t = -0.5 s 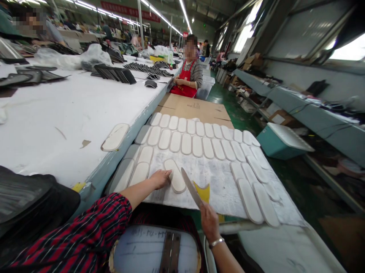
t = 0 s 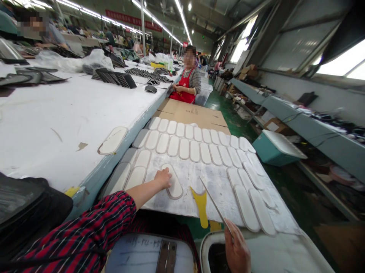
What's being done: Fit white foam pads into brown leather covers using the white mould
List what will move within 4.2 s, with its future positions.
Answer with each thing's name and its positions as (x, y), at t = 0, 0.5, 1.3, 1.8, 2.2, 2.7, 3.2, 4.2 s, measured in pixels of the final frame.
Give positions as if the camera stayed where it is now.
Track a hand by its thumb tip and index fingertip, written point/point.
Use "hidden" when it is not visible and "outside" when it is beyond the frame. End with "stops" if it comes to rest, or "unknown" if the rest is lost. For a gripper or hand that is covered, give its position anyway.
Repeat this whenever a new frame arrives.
white oval foam pad: (214, 203) (202, 212) (162, 241) (172, 246) outside (147, 272) outside (143, 272)
brown leather cover: (196, 264) hidden hidden hidden (115, 243) (122, 238) stops
left hand: (170, 186)/(170, 180) (176, 181)/(176, 181) (139, 253)/(144, 232) outside/(115, 242) (94, 254)/(118, 237) (113, 269)/(122, 239) (112, 272)/(121, 239) outside/(116, 240)

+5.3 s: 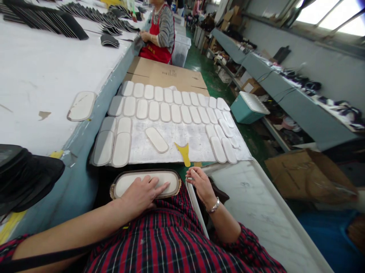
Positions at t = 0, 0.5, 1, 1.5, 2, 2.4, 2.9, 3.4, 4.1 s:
left hand: (153, 205)/(169, 184) (156, 207)/(169, 183) (156, 212)/(169, 183) (96, 175)/(103, 169) (115, 185)/(112, 187) (117, 185)/(116, 179) (129, 177)/(143, 170) (134, 181)/(149, 170) (132, 181)/(152, 171)
right hand: (191, 171)/(190, 172) (182, 180)/(182, 185) (178, 180)/(181, 184) (175, 181)/(180, 185) (176, 181)/(181, 184) (176, 180)/(179, 178) (171, 169)/(161, 169) (172, 167)/(160, 170) (162, 165)/(155, 175)

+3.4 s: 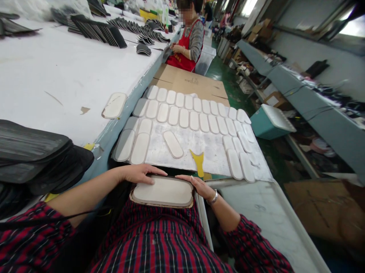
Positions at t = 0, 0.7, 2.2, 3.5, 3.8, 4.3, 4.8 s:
brown leather cover: (192, 199) (193, 199) (191, 198) (194, 196) (194, 195) (193, 192) (193, 182)
left hand: (153, 183)/(167, 175) (152, 183)/(171, 176) (142, 181)/(146, 177) (169, 219)/(175, 205) (170, 214)/(175, 204) (170, 207)/(175, 202) (170, 210)/(173, 203)
right hand: (191, 176)/(178, 177) (180, 172)/(171, 180) (146, 176)/(139, 179) (183, 217)/(182, 223) (181, 208)/(178, 214) (181, 210)/(185, 217) (180, 211)/(179, 199)

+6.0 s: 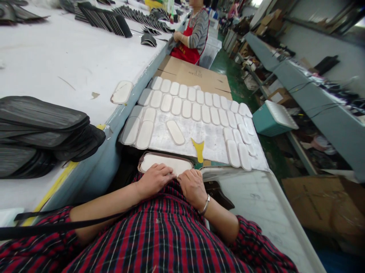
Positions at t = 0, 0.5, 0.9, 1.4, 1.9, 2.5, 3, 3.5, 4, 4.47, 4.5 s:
white oval foam pad: (167, 163) (167, 163) (168, 163) (166, 165) (158, 164) (160, 165) (156, 162) (149, 162) (149, 161) (174, 167) (174, 167)
brown leather cover: (193, 164) (193, 161) (173, 155) (165, 155) (185, 160) (186, 162) (153, 152) (138, 162) (140, 161) (192, 171) (192, 171)
left hand: (171, 180)/(176, 176) (173, 179)/(175, 177) (174, 176)/(177, 177) (156, 179)/(163, 161) (153, 179)/(156, 173) (154, 174)/(156, 174) (150, 174)/(156, 169) (140, 173)/(135, 154) (140, 170)/(137, 154) (169, 181)/(175, 153) (170, 180)/(176, 154)
right hand: (179, 179)/(181, 182) (180, 178)/(185, 172) (179, 181)/(179, 155) (172, 182)/(172, 154) (164, 181)/(161, 169) (162, 178)/(166, 163) (158, 177)/(158, 147) (147, 177)/(149, 146) (143, 173)/(147, 142) (180, 183)/(176, 194) (181, 182)/(175, 192)

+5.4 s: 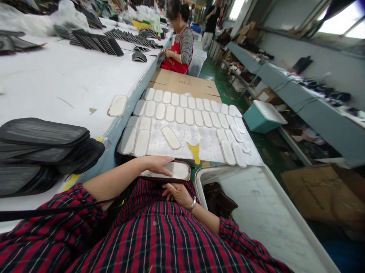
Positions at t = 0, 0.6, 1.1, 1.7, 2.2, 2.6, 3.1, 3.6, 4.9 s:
white oval foam pad: (171, 170) (176, 170) (171, 168) (162, 168) (171, 167) (165, 169) stops
yellow plastic scraper: (194, 152) (194, 152) (194, 152) (194, 152) (201, 147) (197, 152) (162, 163) (161, 161) (167, 168)
left hand: (171, 177)/(175, 160) (171, 176)/(181, 161) (166, 182)/(171, 157) (182, 184)/(182, 160) (174, 178)/(175, 153) (137, 159)/(145, 157) (138, 160)/(147, 159) stops
right hand: (168, 182)/(163, 189) (174, 176)/(167, 189) (171, 177)/(164, 191) (200, 161)/(202, 160) (202, 151)/(203, 149) (200, 149)/(202, 160) (156, 152)/(164, 153) (152, 150)/(161, 151) (155, 155)/(165, 157)

